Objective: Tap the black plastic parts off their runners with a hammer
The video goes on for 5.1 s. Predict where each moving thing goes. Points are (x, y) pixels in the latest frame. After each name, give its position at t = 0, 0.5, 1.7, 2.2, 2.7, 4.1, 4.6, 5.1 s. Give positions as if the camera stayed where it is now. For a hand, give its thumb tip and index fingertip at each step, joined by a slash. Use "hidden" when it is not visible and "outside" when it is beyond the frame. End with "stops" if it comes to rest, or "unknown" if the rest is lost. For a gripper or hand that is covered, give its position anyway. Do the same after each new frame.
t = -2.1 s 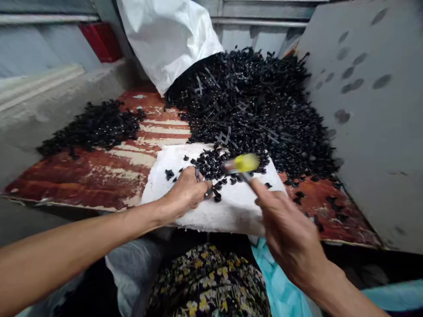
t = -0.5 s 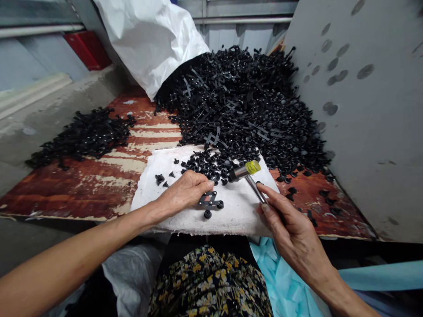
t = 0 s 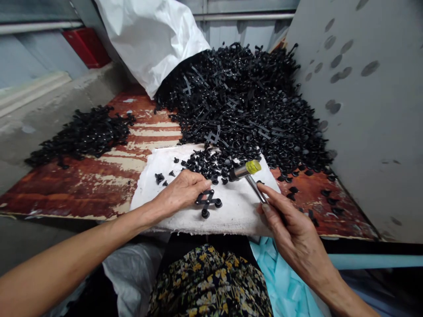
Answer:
yellow-tipped hammer: (254, 188) (254, 188) (231, 180) (246, 174) (254, 180) (256, 197) (264, 195) (264, 195)
black plastic lattice piece: (207, 200) (207, 200) (206, 201) (208, 207) (225, 202) (213, 199) (218, 199) (219, 199)
left hand: (212, 183)/(204, 199) (212, 184)/(204, 200) (209, 185)/(200, 197) (215, 190)/(203, 204) (206, 193)/(204, 207) (219, 191)/(213, 204) (230, 191)/(220, 201) (228, 192)/(218, 204)
right hand: (265, 207)/(255, 185) (264, 207)/(254, 185) (258, 204)/(233, 177) (250, 190)/(242, 170) (248, 190)/(247, 180) (272, 214)/(257, 194) (273, 211)/(263, 193) (273, 213)/(262, 193)

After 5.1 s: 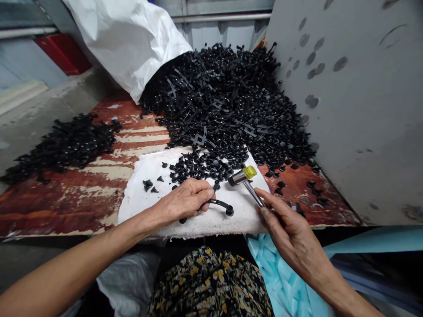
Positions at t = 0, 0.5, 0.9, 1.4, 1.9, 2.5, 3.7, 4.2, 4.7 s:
yellow-tipped hammer: (253, 193) (253, 193) (252, 193) (247, 183) (233, 181) (255, 189) hidden hidden (264, 184)
black plastic lattice piece: (208, 202) (209, 202) (208, 202) (209, 202) (209, 203) (184, 193) (145, 170) hidden hidden
black plastic lattice piece: (200, 138) (200, 138) (200, 138) (200, 138) (200, 138) (200, 138) (200, 138) (200, 138) (203, 126)
left hand: (217, 193)/(208, 206) (217, 194)/(209, 207) (212, 194)/(205, 207) (213, 197)/(205, 209) (213, 197)/(205, 209) (196, 176)/(194, 181) (147, 154)/(143, 153) (114, 103)/(120, 114) (197, 132)/(194, 133)
right hand: (262, 210)/(251, 191) (262, 209)/(251, 191) (262, 209)/(251, 191) (264, 206)/(247, 179) (262, 206)/(235, 182) (258, 196)/(254, 185) unknown

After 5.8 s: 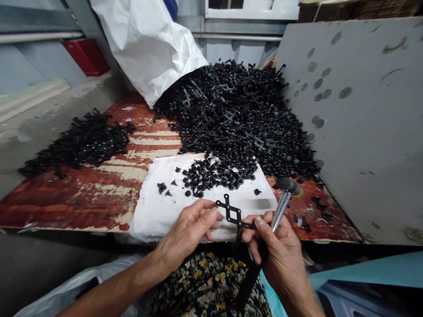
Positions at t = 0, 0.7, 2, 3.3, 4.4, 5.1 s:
yellow-tipped hammer: (279, 214) (242, 219) (238, 212) (237, 212) (212, 182) (225, 189)
black plastic lattice piece: (233, 215) (208, 220) (181, 210) (184, 212) (189, 210) (197, 218)
left hand: (222, 207)/(221, 213) (208, 211)/(211, 228) (189, 193)/(180, 210) (188, 195)/(181, 211) (189, 198)/(185, 209) (200, 210)/(190, 226)
right hand: (256, 216)/(265, 224) (220, 227)/(226, 233) (224, 221)/(225, 224) (227, 222)/(225, 223) (229, 207)/(204, 182) (230, 202)/(224, 184)

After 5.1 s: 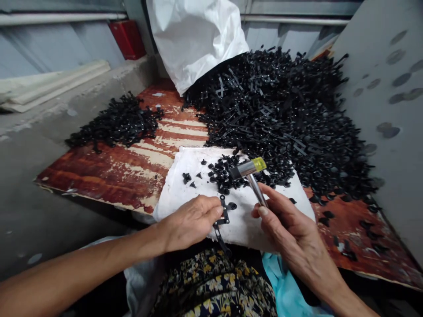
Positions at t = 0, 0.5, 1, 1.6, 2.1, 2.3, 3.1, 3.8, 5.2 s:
yellow-tipped hammer: (257, 191) (260, 195) (258, 193) (251, 187) (254, 188) (239, 190) (262, 189) stops
black plastic lattice piece: (222, 216) (223, 210) (228, 219) (231, 216) (226, 220) (231, 222) (211, 193) (213, 191) (211, 188)
left hand: (226, 208)/(214, 223) (229, 202)/(221, 207) (233, 209)/(230, 221) (231, 215)/(219, 206) (244, 209)/(227, 202) (246, 211)/(232, 203) (217, 189)/(211, 192) (220, 188)/(217, 193) (219, 186)/(214, 188)
right hand: (262, 206)/(255, 185) (266, 210)/(257, 192) (256, 209)/(251, 189) (243, 200)/(243, 185) (248, 200)/(247, 185) (239, 202)/(236, 187) (260, 201)/(258, 189) stops

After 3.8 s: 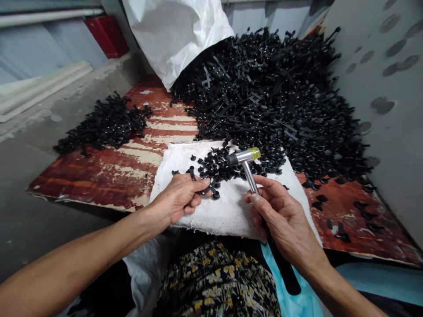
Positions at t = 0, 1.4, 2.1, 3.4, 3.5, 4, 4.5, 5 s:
yellow-tipped hammer: (251, 180) (250, 180) (249, 179) (233, 186) (231, 185) (232, 182) (242, 182) (215, 185)
black plastic lattice piece: (203, 186) (201, 182) (202, 185) (205, 187) (205, 187) (205, 187) (197, 189) (180, 209)
left hand: (210, 182)/(206, 187) (209, 180)/(204, 183) (210, 181)/(202, 183) (211, 180)/(206, 183) (208, 183)/(206, 184) (210, 186)/(205, 186) (199, 189)/(195, 189) (190, 194)/(182, 196)
right hand: (251, 193)/(248, 181) (250, 192)/(247, 180) (251, 192)/(248, 180) (267, 218)/(238, 184) (267, 217)/(238, 183) (266, 213)/(240, 181) (263, 211)/(241, 180) (250, 213)/(218, 182)

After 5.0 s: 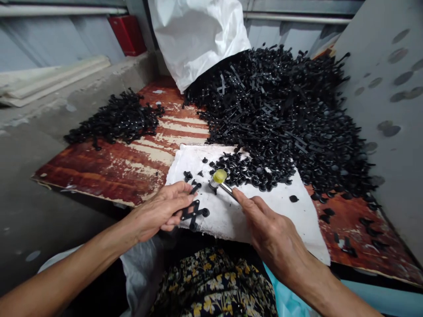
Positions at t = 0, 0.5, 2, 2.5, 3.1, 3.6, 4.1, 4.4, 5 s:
yellow-tipped hammer: (227, 189) (241, 184) (245, 187) (243, 188) (235, 186) (231, 184) (243, 185) (263, 184) (241, 196)
black plastic lattice piece: (193, 210) (202, 208) (208, 207) (208, 208) (208, 210) (209, 209) (222, 226) (233, 208) (218, 210)
left hand: (205, 195)/(193, 197) (209, 195)/(200, 203) (214, 194)/(206, 203) (210, 195)/(204, 204) (211, 197)/(205, 204) (210, 198)/(204, 205) (225, 215)/(218, 223) (213, 187)/(206, 192) (232, 203)/(219, 213)
right hand: (260, 219)/(233, 186) (258, 205)/(240, 181) (261, 208)/(247, 187) (261, 210)/(247, 187) (262, 213)/(243, 182) (263, 215)/(242, 184) (238, 205)/(233, 199) (251, 198)/(251, 204) (241, 208)/(236, 213)

